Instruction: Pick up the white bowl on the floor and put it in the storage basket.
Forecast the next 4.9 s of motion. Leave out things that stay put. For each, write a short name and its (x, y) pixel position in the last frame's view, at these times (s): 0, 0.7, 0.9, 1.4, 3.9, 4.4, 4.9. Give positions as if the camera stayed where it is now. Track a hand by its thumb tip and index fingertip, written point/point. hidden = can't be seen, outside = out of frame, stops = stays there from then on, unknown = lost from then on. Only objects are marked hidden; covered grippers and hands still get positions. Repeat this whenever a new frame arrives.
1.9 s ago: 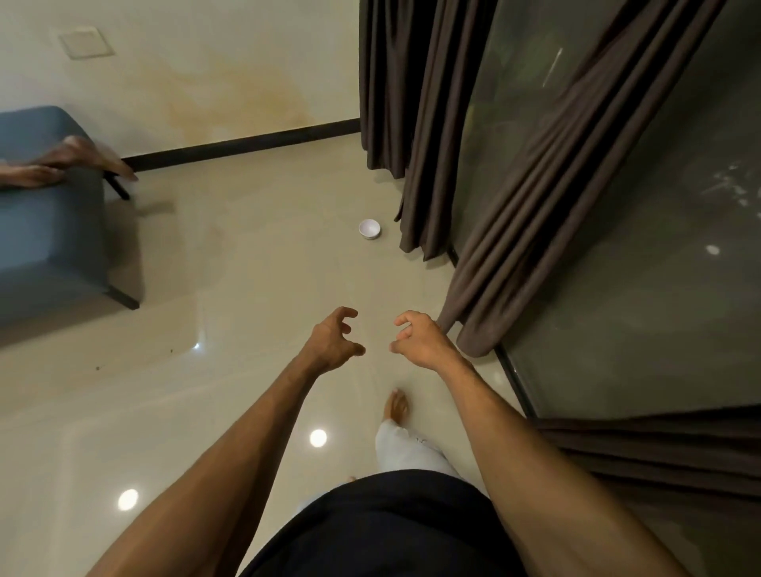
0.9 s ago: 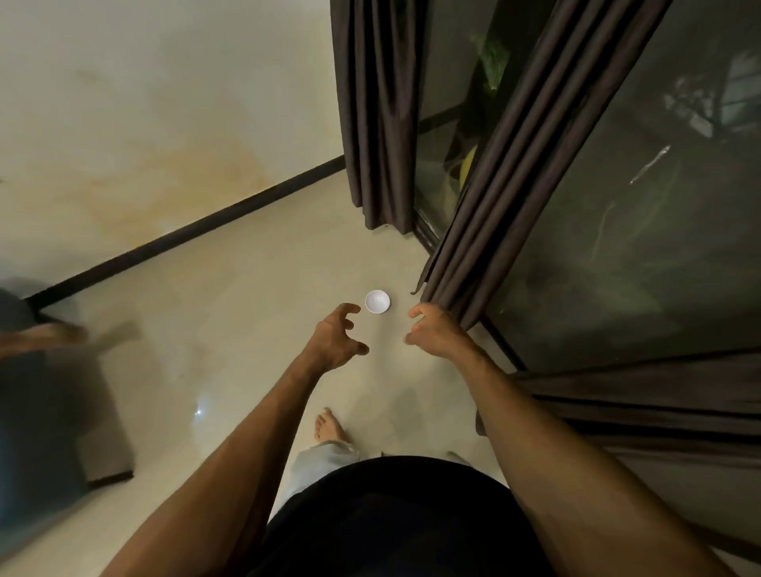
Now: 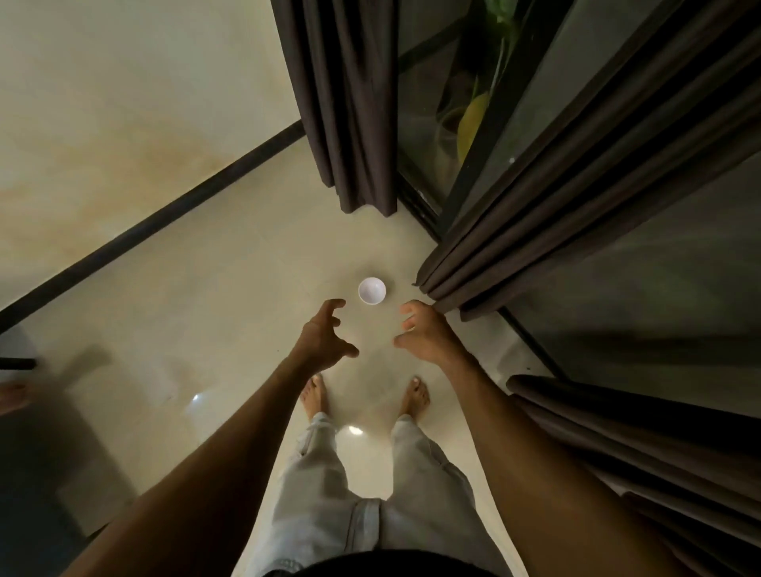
small white bowl: (372, 290) (372, 290) (372, 290) (372, 290) (440, 375) outside outside
left hand: (358, 354)/(344, 304) (357, 333)/(352, 302) (362, 319)/(355, 291) (363, 304)/(356, 279) unknown
right hand: (394, 342)/(400, 311) (381, 329)/(391, 305) (381, 318)/(392, 294) (376, 306)/(387, 279) (404, 420)/(465, 353) unknown

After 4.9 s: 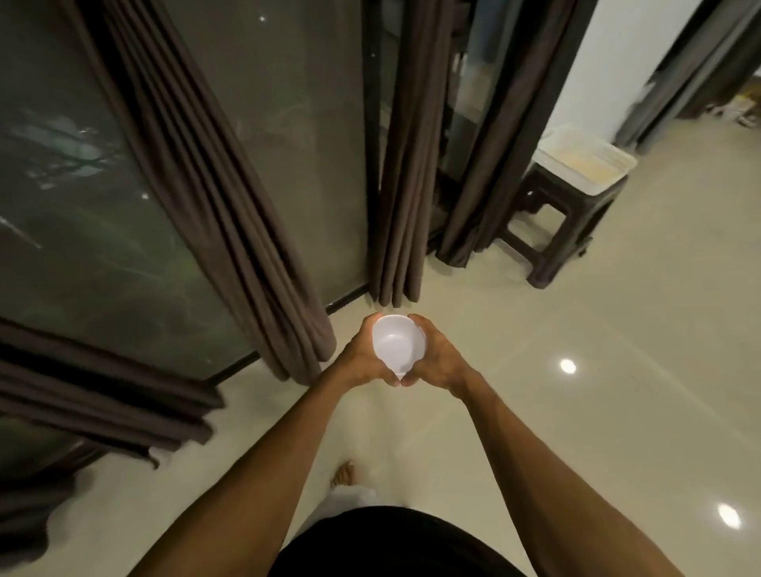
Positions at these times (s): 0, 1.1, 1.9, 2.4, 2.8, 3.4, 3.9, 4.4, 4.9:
small white bowl: (398, 341) (642, 294) (715, 206) (752, 161) (722, 132) (665, 108) (647, 112) (608, 141) (586, 156)
left hand: (402, 381)/(386, 317) (639, 321)/(636, 274) (712, 221)/(710, 190) outside/(743, 149) (746, 140)/(718, 118) (688, 112)/(659, 99) (670, 101)/(640, 106) (627, 138)/(601, 136) (603, 151)/(581, 148)
right hand: (404, 384)/(411, 322) (647, 309)/(660, 281) (718, 211)/(732, 186) outside/(757, 151) (732, 146)/(716, 125) (681, 116)/(659, 105) (662, 114)/(637, 108) (617, 143)/(603, 136) (596, 162)/(584, 153)

